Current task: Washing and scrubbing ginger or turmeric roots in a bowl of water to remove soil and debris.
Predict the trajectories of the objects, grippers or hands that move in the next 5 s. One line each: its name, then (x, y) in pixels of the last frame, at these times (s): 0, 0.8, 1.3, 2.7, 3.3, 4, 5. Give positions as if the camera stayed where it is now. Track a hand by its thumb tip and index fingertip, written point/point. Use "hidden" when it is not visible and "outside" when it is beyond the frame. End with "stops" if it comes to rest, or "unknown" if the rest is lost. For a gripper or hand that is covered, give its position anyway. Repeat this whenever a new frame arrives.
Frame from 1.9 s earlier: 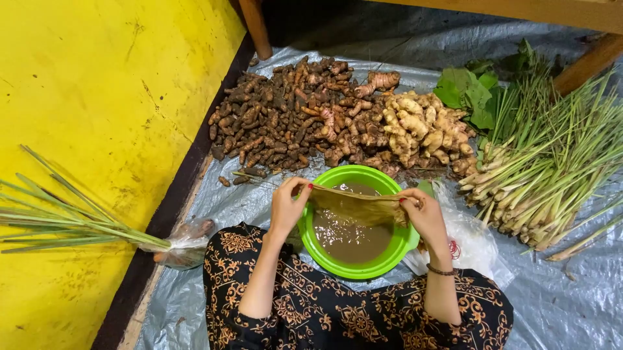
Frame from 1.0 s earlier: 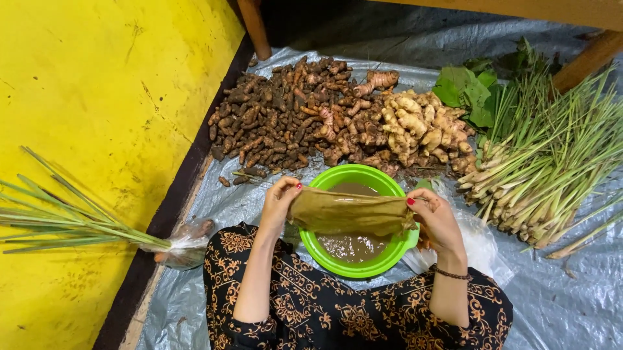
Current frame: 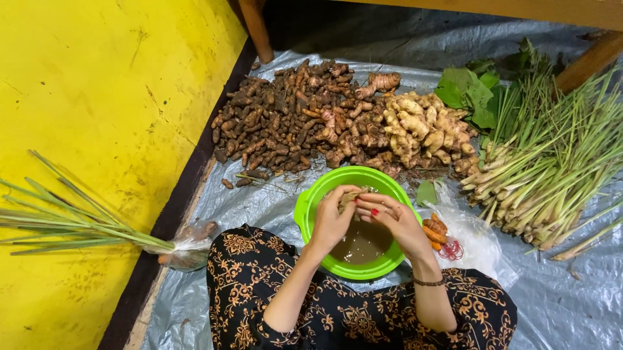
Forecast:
yellow-brown stained cloth: (350, 201) (350, 206) (341, 204) (350, 207) (365, 215) (343, 218) (352, 236)
left hand: (355, 203)/(361, 191) (330, 207)/(329, 203) (350, 214)/(345, 198) (323, 208)/(323, 200) (360, 233)/(360, 228) (335, 202)/(341, 204) (350, 204)/(360, 221)
right hand: (373, 213)/(362, 195) (376, 206)/(379, 199) (356, 218)/(344, 209) (365, 216)/(366, 208) (357, 206)/(362, 202) (345, 232)/(348, 227) (354, 230)/(361, 231)

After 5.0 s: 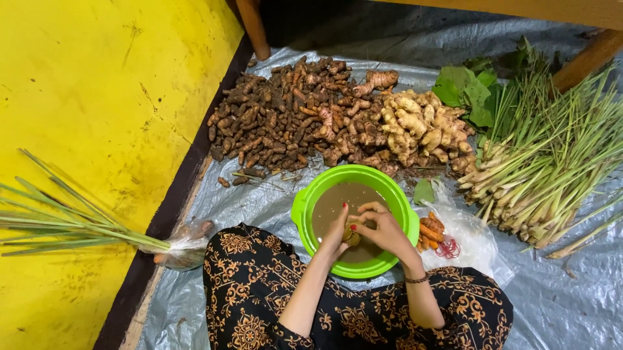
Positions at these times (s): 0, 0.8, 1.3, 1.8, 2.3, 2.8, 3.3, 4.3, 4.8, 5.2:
yellow-brown stained cloth: (350, 234) (342, 226) (339, 217) (340, 218) (355, 211) (354, 215) hidden hidden hidden (353, 213)
left hand: (348, 203)/(358, 219) (353, 213)/(360, 211) (344, 194)/(351, 210) (333, 189)/(338, 211) (341, 200)/(349, 219) (348, 201)/(357, 218) (337, 190)/(347, 204) (354, 198)/(363, 208) (353, 195)/(362, 203) (349, 201)/(355, 206)
right hand: (352, 229)/(360, 229) (385, 203)/(380, 207) (381, 203)/(375, 207) (377, 205)/(372, 206) (356, 205)/(353, 188) (363, 205)/(358, 197) (359, 202)/(353, 225) (366, 202)/(354, 218) (362, 197)/(355, 215) (353, 216)/(346, 196)

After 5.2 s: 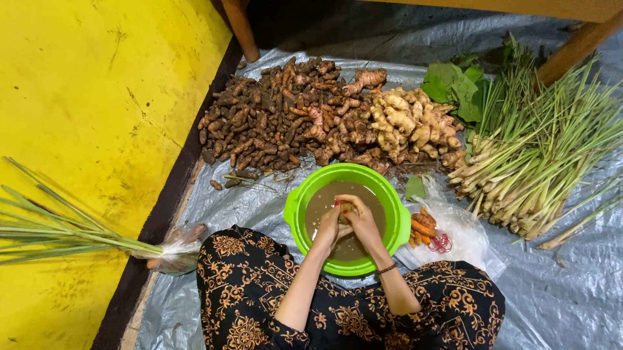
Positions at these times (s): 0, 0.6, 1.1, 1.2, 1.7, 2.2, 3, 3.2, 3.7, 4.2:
yellow-brown stained cloth: (345, 214) (344, 204) (336, 204) (336, 205) (337, 198) (348, 205) (336, 206) (337, 208) (340, 198) (339, 201)
left hand: (341, 202)/(347, 206) (325, 200)/(335, 211) (335, 200)/(338, 207) (335, 202)/(338, 210) (336, 201)/(339, 194) (345, 208)/(343, 210) (333, 200)/(336, 209) (334, 204)/(336, 213) (339, 201)/(342, 197) (333, 191)/(341, 193)
right hand: (345, 217)/(337, 197) (347, 214)/(338, 206) (341, 216)/(335, 200) (340, 216)/(336, 201) (349, 205)/(344, 212) (355, 206)/(359, 222) (335, 219)/(334, 201) (334, 218)/(340, 205) (350, 207)/(346, 211) (343, 211)/(348, 207)

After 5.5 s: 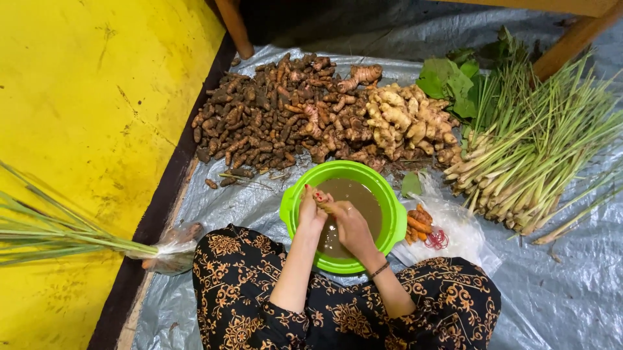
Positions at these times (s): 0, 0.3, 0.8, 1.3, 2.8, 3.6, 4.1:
left hand: (305, 185)/(312, 194) (310, 184)/(316, 195) (324, 187)/(333, 199) (331, 185)/(329, 205) (314, 187)/(312, 194) (315, 197)/(317, 203) (319, 202)/(321, 206)
right hand: (336, 216)/(325, 204) (330, 217)/(325, 203) (337, 214)/(339, 206) (342, 206)/(337, 221) (330, 224)/(317, 212) (328, 221)/(324, 210) (326, 215)/(330, 205)

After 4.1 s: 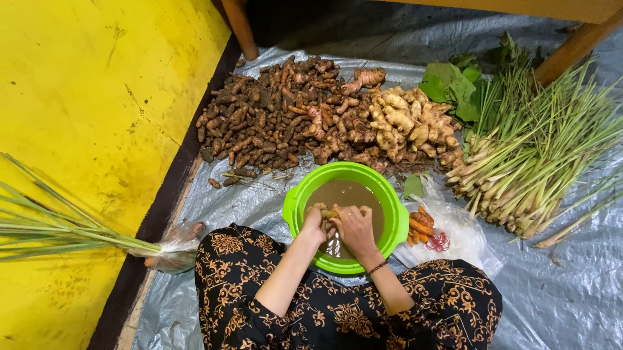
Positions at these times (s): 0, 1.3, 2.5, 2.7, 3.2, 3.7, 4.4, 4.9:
yellow-brown stained cloth: (329, 216) (341, 215) (330, 220) (334, 222) (337, 221) (342, 198) (357, 191) (347, 202)
left hand: (322, 204)/(323, 209) (348, 199)/(349, 213) (300, 185)/(316, 205) (305, 187)/(315, 206) (309, 191)/(319, 207) (346, 204)/(337, 197) (347, 202)/(341, 193) (339, 208)/(334, 199)
right hand: (329, 217)/(333, 208) (343, 209)/(352, 226) (337, 213)/(336, 229) (339, 214)/(338, 229) (340, 214)/(343, 226) (356, 207)/(356, 200) (368, 198)/(365, 195) (350, 216)/(357, 200)

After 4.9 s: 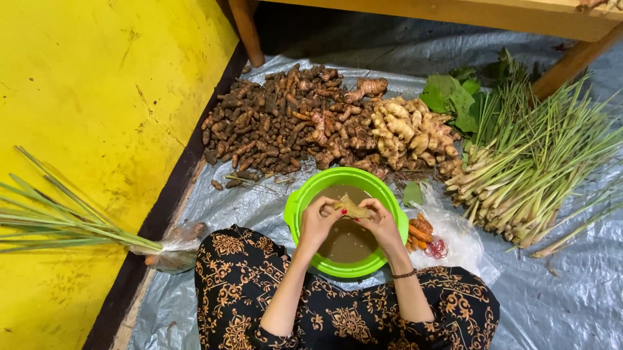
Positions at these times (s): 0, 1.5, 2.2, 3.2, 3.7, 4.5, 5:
yellow-brown stained cloth: (350, 207) (342, 191) (346, 212) (348, 225) (347, 217) (350, 201) (330, 199)
left hand: (342, 212)/(337, 204) (331, 193)/(343, 193) (333, 197)/(332, 197) (333, 232)/(335, 225) (311, 214)/(313, 188) (319, 204)/(320, 207) (314, 182)/(313, 155)
right hand: (353, 221)/(360, 205) (331, 203)/(343, 196) (357, 201)/(360, 203) (379, 199)/(379, 197) (400, 191)/(398, 191) (397, 189)/(394, 191) (369, 205)/(365, 198)

